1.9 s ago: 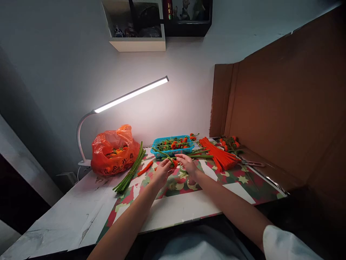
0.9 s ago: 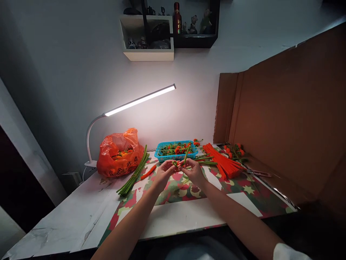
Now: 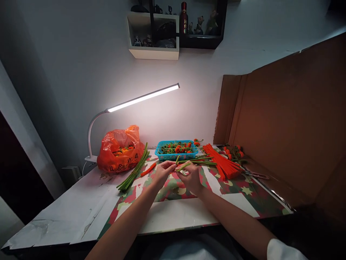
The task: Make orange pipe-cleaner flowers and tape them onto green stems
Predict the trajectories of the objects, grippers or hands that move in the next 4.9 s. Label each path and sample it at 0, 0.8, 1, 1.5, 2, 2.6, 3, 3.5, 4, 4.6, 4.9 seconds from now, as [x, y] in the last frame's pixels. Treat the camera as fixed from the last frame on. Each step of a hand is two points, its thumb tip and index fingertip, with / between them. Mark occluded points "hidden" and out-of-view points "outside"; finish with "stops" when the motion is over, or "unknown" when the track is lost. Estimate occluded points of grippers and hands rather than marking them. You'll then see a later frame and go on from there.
right hand: [177, 170]/[176, 172] [178, 168]/[173, 166] [179, 167]/[177, 165] [179, 166]/[178, 167] [180, 165]/[178, 167] [177, 164]/[178, 167] [178, 165]/[176, 165] [177, 161]/[176, 165] [180, 162]/[179, 162] [181, 162]/[181, 164] [181, 162]/[180, 165]

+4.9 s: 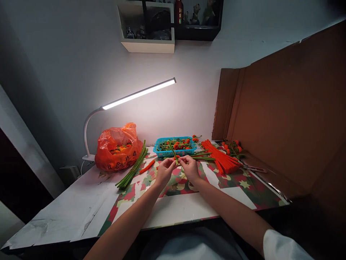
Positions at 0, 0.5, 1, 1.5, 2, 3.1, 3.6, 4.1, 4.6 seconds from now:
right hand: [179, 159]/[178, 161] [179, 158]/[180, 159] [177, 162]/[178, 166] [177, 163]/[175, 163] [175, 167]/[174, 166] [181, 162]/[178, 161] [182, 162]/[181, 164] [176, 160]/[183, 163] [178, 162]/[176, 162]

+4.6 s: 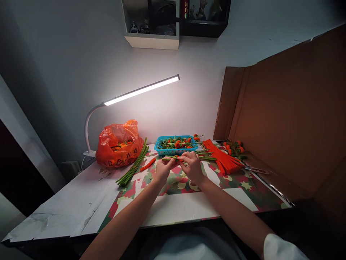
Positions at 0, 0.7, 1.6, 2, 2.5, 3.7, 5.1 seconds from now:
right hand: [179, 161]/[177, 161] [179, 160]/[178, 161] [178, 157]/[178, 163] [180, 158]/[178, 159] [181, 158]/[181, 162] stops

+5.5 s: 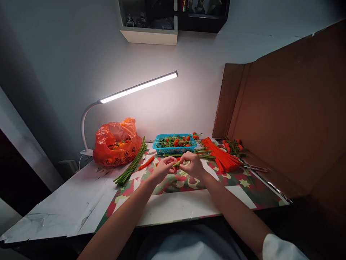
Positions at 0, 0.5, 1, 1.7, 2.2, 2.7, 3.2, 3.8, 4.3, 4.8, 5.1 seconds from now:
right hand: [181, 164]/[181, 166] [182, 161]/[180, 164] [180, 157]/[181, 156] [179, 160]/[176, 157] [179, 160]/[177, 161] [179, 159]/[178, 162] [176, 159]/[177, 164] [179, 161]/[177, 162] [179, 158]/[180, 159] [178, 161]/[174, 157] [178, 160]/[178, 157]

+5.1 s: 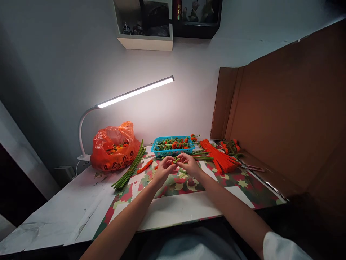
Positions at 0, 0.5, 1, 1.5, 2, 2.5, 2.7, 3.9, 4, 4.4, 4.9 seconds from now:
orange pipe-cleaner flower with green stem: [174, 162] [172, 164] [174, 164] [175, 167] [175, 165] [174, 162] [175, 162] [176, 166] [176, 166] [180, 175] [177, 166]
left hand: [177, 164]/[175, 162] [177, 166]/[176, 164] [178, 167]/[179, 164] [176, 167]/[176, 169] [175, 163]/[174, 166] [174, 163]/[173, 166] [175, 163]/[173, 167] [177, 165]/[177, 168] [177, 166]/[177, 170] [180, 174]/[179, 176] [179, 167]/[178, 169]
right hand: [176, 163]/[176, 160] [178, 164]/[176, 162] [180, 164]/[176, 164] [176, 165]/[175, 167] [178, 165]/[176, 166] [175, 162]/[176, 164] [175, 162]/[175, 163] [177, 164]/[178, 167] [176, 163]/[179, 167] [181, 171]/[181, 172] [175, 164]/[179, 165]

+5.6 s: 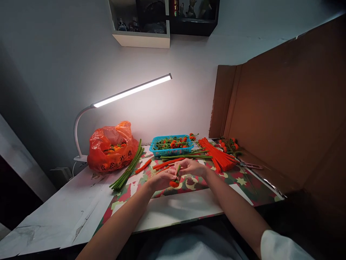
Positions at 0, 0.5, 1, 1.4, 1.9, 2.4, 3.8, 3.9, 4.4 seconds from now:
orange pipe-cleaner flower with green stem: [175, 180] [176, 165] [176, 170] [176, 167] [176, 164] [173, 172] [175, 160] stops
left hand: [177, 178]/[176, 179] [177, 166]/[176, 168] [176, 170]/[176, 170] [176, 165]/[176, 167] [176, 165]/[176, 167] [174, 170]/[175, 171] [175, 163]/[175, 158] [175, 163]/[173, 159] [175, 163]/[174, 164]
right hand: [179, 174]/[179, 175] [174, 163]/[177, 164] [178, 166]/[177, 168] [176, 161]/[178, 164] [175, 162]/[175, 164] [175, 166]/[177, 169] [177, 161]/[180, 167] stops

